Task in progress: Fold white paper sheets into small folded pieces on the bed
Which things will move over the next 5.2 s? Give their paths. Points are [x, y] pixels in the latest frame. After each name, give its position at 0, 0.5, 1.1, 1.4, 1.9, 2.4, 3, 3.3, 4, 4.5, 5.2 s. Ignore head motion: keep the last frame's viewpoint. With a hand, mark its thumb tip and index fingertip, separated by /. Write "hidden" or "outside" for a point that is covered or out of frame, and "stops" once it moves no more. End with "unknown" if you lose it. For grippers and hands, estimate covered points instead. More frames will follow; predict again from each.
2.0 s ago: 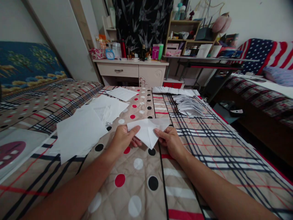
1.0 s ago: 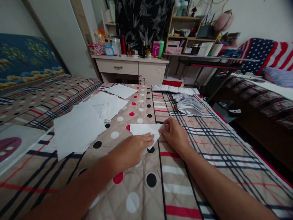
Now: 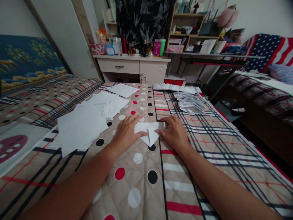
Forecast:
left hand: [145, 132]/[143, 117] [146, 134]/[146, 121] [147, 134]/[149, 124] [147, 135]/[148, 125] [146, 133]/[144, 126] [145, 133]/[143, 130] [146, 133]/[147, 128] [146, 132]/[147, 127] [146, 133]/[148, 127] [146, 133]/[147, 127] [146, 133]/[146, 121]
right hand: [157, 129]/[161, 121] [156, 130]/[157, 121] [158, 129]/[157, 122] [157, 129]/[157, 124] [162, 128]/[161, 128] [158, 130]/[158, 130] [158, 129]/[156, 129] [158, 129]/[154, 127] [158, 129]/[154, 127] [157, 129]/[153, 126] [153, 129]/[153, 122]

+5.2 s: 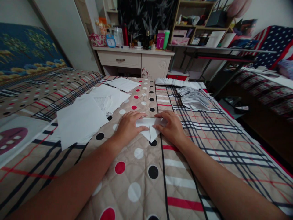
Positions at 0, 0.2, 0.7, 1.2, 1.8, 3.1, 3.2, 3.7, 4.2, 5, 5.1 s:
white folded paper: [150, 128] [150, 128] [150, 129] [149, 129] [151, 130] [151, 127] [151, 126] [150, 127] [156, 126] [146, 125] [146, 126]
left hand: [147, 128]/[147, 116] [147, 127]/[145, 119] [146, 125]/[146, 123] [139, 125]/[145, 128] [147, 135]/[147, 133] [148, 131]/[141, 109] [147, 130]/[138, 108] [144, 125]/[135, 108] [153, 134]/[147, 122] [144, 126]/[141, 120] [145, 128]/[142, 121]
right hand: [155, 125]/[154, 117] [156, 124]/[154, 117] [155, 126]/[152, 123] [158, 124]/[153, 127] [158, 127]/[153, 130] [157, 128]/[159, 116] [158, 127]/[159, 117] [157, 130]/[162, 122] [163, 129]/[169, 123] [155, 133]/[151, 131] [156, 137]/[152, 134]

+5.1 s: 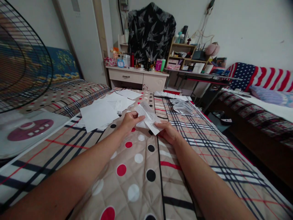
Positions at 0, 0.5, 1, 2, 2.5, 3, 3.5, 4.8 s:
white folded paper: [147, 117] [147, 121] [146, 120] [148, 126] [152, 130] [151, 136] [149, 135] [145, 129]
left hand: [147, 117]/[145, 115] [147, 118]/[145, 116] [145, 116]/[144, 115] [146, 123]/[146, 121] [146, 125]/[146, 118] [149, 126]/[149, 123] [146, 121]/[146, 123] [148, 120]/[144, 121]
right hand: [154, 124]/[151, 123] [153, 128]/[151, 128] [148, 129]/[147, 126] [149, 128]/[148, 126] [149, 123]/[149, 124] [146, 127]/[146, 129] stops

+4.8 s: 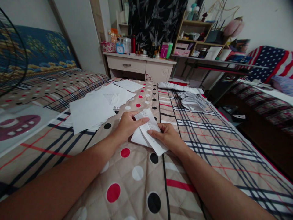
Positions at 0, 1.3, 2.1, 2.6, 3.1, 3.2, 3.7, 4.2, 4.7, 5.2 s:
white folded paper: [147, 131] [140, 121] [146, 112] [148, 116] [148, 116] [147, 115] [150, 120] [149, 123] [146, 130] [143, 119]
left hand: [151, 120]/[146, 121] [131, 104]/[130, 113] [155, 121]/[150, 115] [152, 125]/[151, 119] [153, 124]/[149, 120] [153, 124]/[149, 120] [155, 128]/[151, 119] [155, 127]/[151, 121] [144, 110]/[142, 116] [135, 110]/[134, 105]
right hand: [147, 131]/[149, 134] [149, 129]/[152, 132] [155, 122]/[154, 125] [154, 126]/[151, 127] [149, 129]/[150, 130] [149, 130]/[152, 131] [149, 131]/[148, 129] [150, 136]/[149, 133] [150, 141]/[146, 136] [153, 123]/[158, 131]

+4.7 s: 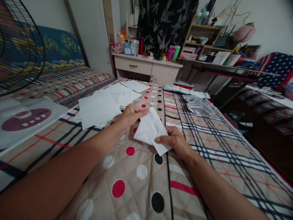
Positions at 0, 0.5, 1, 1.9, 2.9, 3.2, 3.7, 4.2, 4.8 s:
white folded paper: [152, 130] [149, 120] [158, 122] [155, 128] [153, 136] stops
left hand: [150, 110]/[148, 116] [141, 110]/[140, 106] [153, 121]/[159, 121] [152, 124]/[149, 124] [145, 127]/[149, 129] [140, 127]/[146, 132] [139, 127]/[143, 131] [137, 127]/[142, 132] [146, 135]/[144, 125]
right hand: [155, 141]/[152, 136] [159, 124]/[163, 132] [164, 122]/[167, 136] [164, 126]/[168, 119] [163, 132]/[162, 132] [167, 135]/[161, 136] [168, 136]/[160, 137] [167, 136]/[160, 138] [160, 135]/[161, 131]

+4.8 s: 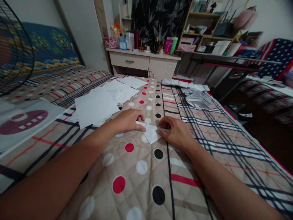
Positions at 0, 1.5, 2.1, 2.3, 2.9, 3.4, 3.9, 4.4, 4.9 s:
white folded paper: [151, 133] [150, 115] [150, 118] [149, 120] [147, 125] [151, 118] [154, 117] [157, 126] [156, 130]
left hand: [145, 131]/[143, 121] [161, 123]/[154, 117] [161, 117]/[155, 115] [160, 116]/[154, 113] [145, 99]/[140, 110] [155, 111]/[151, 110] unknown
right hand: [159, 130]/[161, 126] [153, 127]/[158, 131] [154, 127]/[161, 134] [155, 127]/[161, 133] [154, 128]/[160, 133] [160, 119]/[158, 122] [160, 122]/[157, 127] [159, 121]/[157, 124] [160, 123]/[157, 127]

